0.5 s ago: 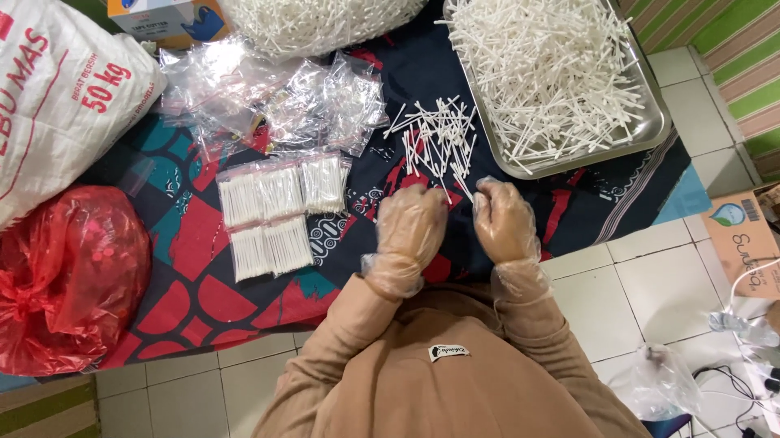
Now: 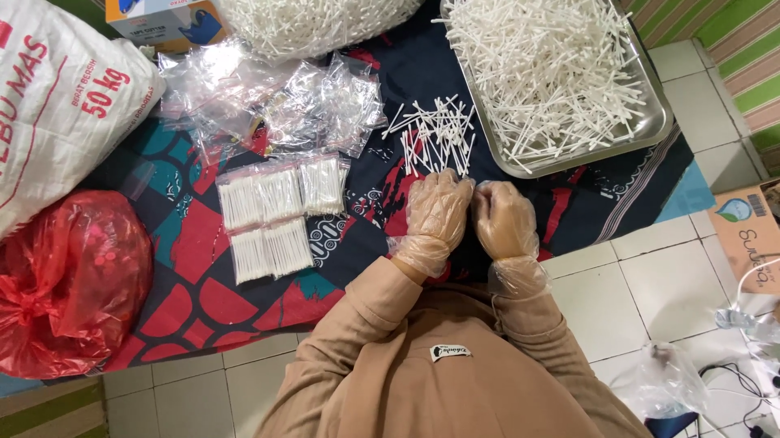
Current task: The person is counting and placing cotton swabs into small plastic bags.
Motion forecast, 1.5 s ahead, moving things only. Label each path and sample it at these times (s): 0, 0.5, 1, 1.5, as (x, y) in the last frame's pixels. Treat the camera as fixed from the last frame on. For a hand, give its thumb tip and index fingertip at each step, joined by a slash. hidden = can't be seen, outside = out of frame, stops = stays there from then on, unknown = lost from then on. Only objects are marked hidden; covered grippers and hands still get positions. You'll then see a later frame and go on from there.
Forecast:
left hand: (467, 196)/(467, 194) (471, 212)/(465, 205) (410, 240)/(398, 223) (414, 232)/(404, 225)
right hand: (478, 198)/(480, 194) (487, 203)/(490, 191) (428, 239)/(425, 225) (452, 216)/(449, 209)

